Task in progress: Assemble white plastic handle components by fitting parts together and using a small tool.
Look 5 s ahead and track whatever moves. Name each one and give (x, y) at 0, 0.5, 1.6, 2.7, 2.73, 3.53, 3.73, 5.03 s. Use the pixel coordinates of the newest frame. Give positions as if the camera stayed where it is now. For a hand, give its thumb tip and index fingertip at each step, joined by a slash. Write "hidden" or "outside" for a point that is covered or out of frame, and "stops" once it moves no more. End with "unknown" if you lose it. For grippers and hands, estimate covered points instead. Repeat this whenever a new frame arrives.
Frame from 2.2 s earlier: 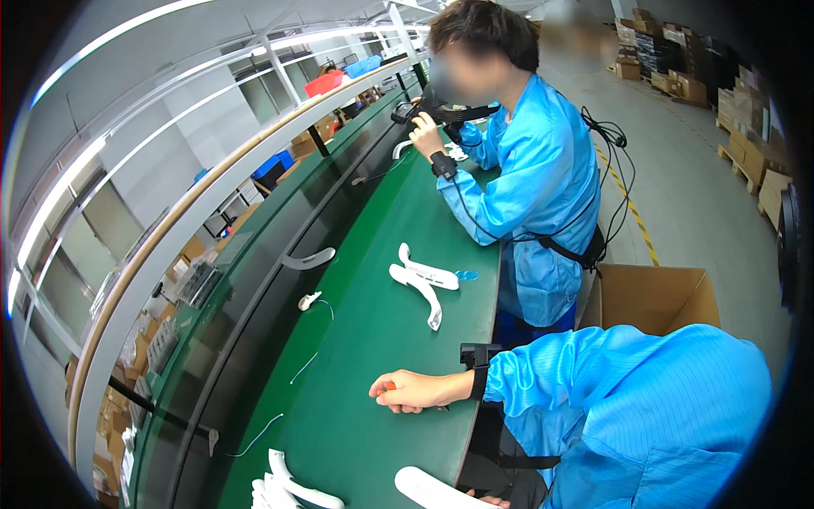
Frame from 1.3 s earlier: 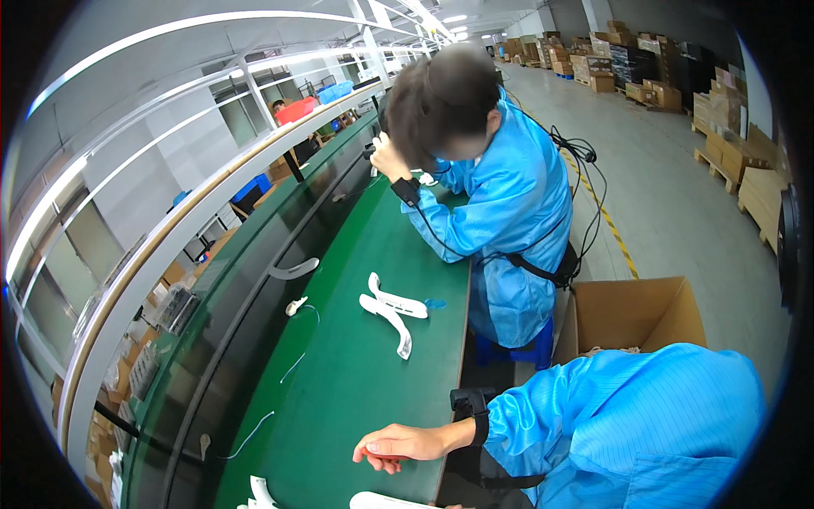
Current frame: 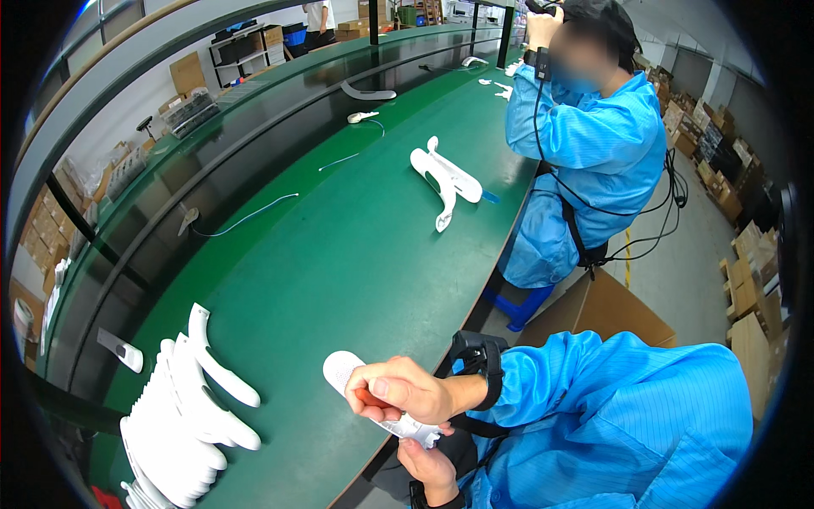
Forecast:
white curved plastic handle shell: (379, 407) (377, 401) (357, 396) (417, 393) (423, 390) (483, 374) (467, 375) (602, 303)
small orange-handled tool: (378, 400) (378, 395) (381, 405) (432, 377) (434, 377) (435, 392) (435, 396) (479, 347)
left hand: (399, 443)/(424, 420) (397, 444)/(414, 420) (410, 443)/(412, 412) (453, 428)/(408, 411) (453, 428)/(405, 411) (452, 445)/(418, 408) (449, 446)/(418, 411) (419, 431)/(404, 418)
right hand: (371, 381)/(368, 410) (383, 399)/(368, 405) (385, 414)/(368, 413) (414, 403)/(400, 394) (413, 402)/(398, 393) (416, 418)/(400, 412) (410, 414)/(396, 411) (445, 370)/(423, 348)

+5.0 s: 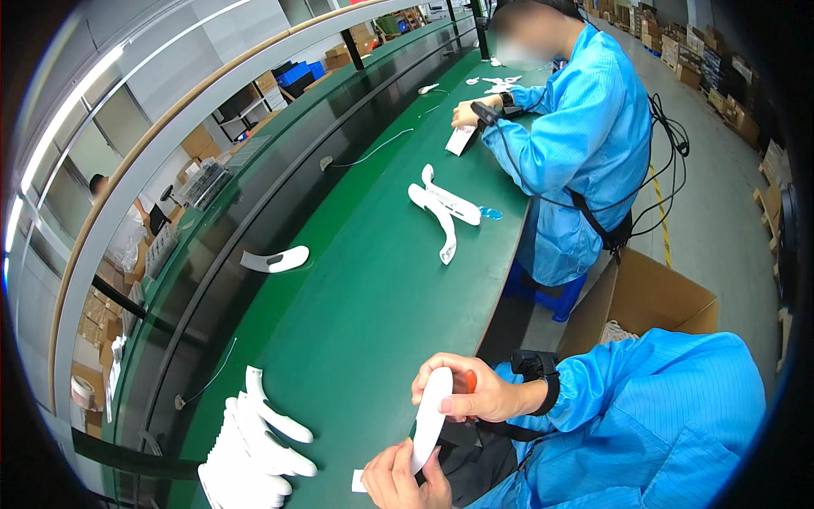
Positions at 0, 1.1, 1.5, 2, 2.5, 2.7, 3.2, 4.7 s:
white curved plastic handle shell: (430, 417) (480, 367) (485, 363) (315, 264) (290, 191) stops
small orange-handled tool: (469, 380) (428, 384) (424, 377) (351, 258) hidden hidden hidden (396, 370)
white curved shell with dark opening: (276, 261) (276, 261) (276, 261) (276, 261) (326, 183) (327, 183) (336, 169) (413, 189)
left hand: (426, 452)/(408, 444) (397, 446)/(386, 434) (378, 443)/(367, 439) (364, 471)/(340, 464) (376, 467)/(358, 460) unknown
right hand: (437, 404)/(422, 385) (416, 399)/(404, 394) (419, 400)/(397, 382) (340, 272)/(338, 275) (357, 197)/(360, 192) (356, 187)/(361, 177) (349, 186)/(357, 183) (375, 362)/(383, 383)

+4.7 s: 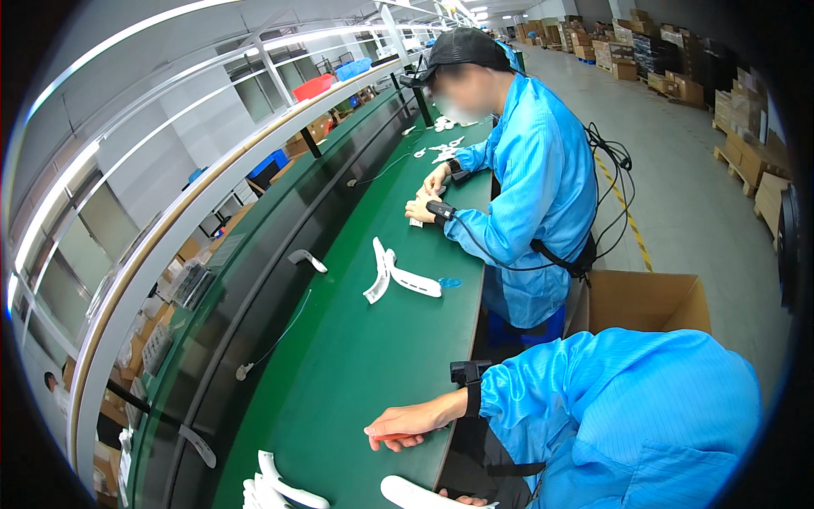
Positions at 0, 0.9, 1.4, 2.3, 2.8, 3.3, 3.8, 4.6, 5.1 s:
small orange-handled tool: (389, 436) (372, 465) (370, 486) (369, 491) (371, 476) (373, 473) (375, 473) (358, 461) (288, 344)
white curved plastic handle shell: (426, 496) (431, 491) (445, 495) (449, 495) (434, 489) (433, 489) (433, 488) (433, 489) outside
left hand: outside/(442, 494) outside/(453, 476) outside/(451, 478) (424, 506)/(451, 475) (425, 506)/(446, 473) (425, 506)/(443, 474) (426, 506)/(441, 474) (425, 507)/(449, 475) outside
right hand: (368, 433)/(381, 449) (358, 447)/(367, 472) (360, 475)/(368, 495) (369, 491)/(371, 499) (370, 470)/(367, 479) (372, 469)/(369, 477) (374, 476)/(373, 476) (352, 456)/(355, 466) (292, 354)/(293, 346)

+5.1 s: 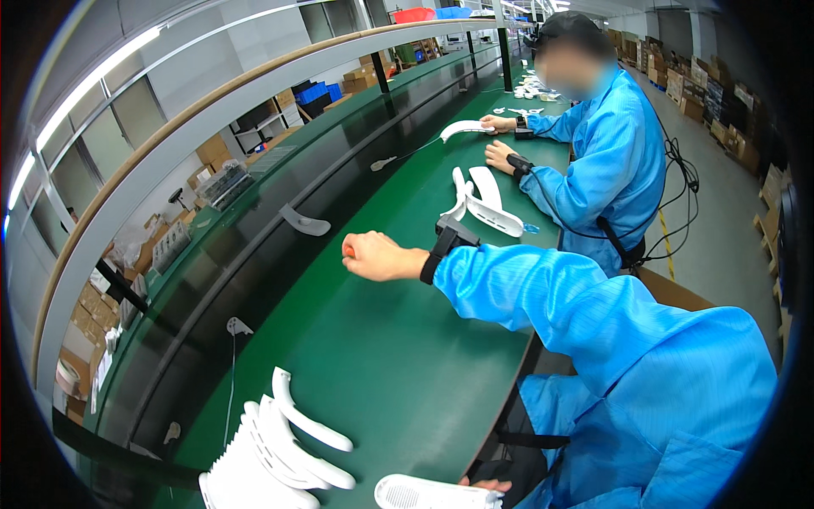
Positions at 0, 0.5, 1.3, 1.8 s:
small orange-handled tool: (348, 251) (348, 276) (347, 322) hidden
white curved plastic handle shell: (436, 495) (427, 493) (412, 488) (470, 472)
white curved plastic handle shell: (305, 223) (304, 214) (298, 340) (301, 424)
left hand: outside/(464, 482) (407, 502)/(434, 478) outside/(437, 475) (462, 496)/(484, 455)
right hand: (351, 262)/(352, 255) (328, 226)/(330, 211) (334, 336)/(334, 329) (384, 389)/(385, 403)

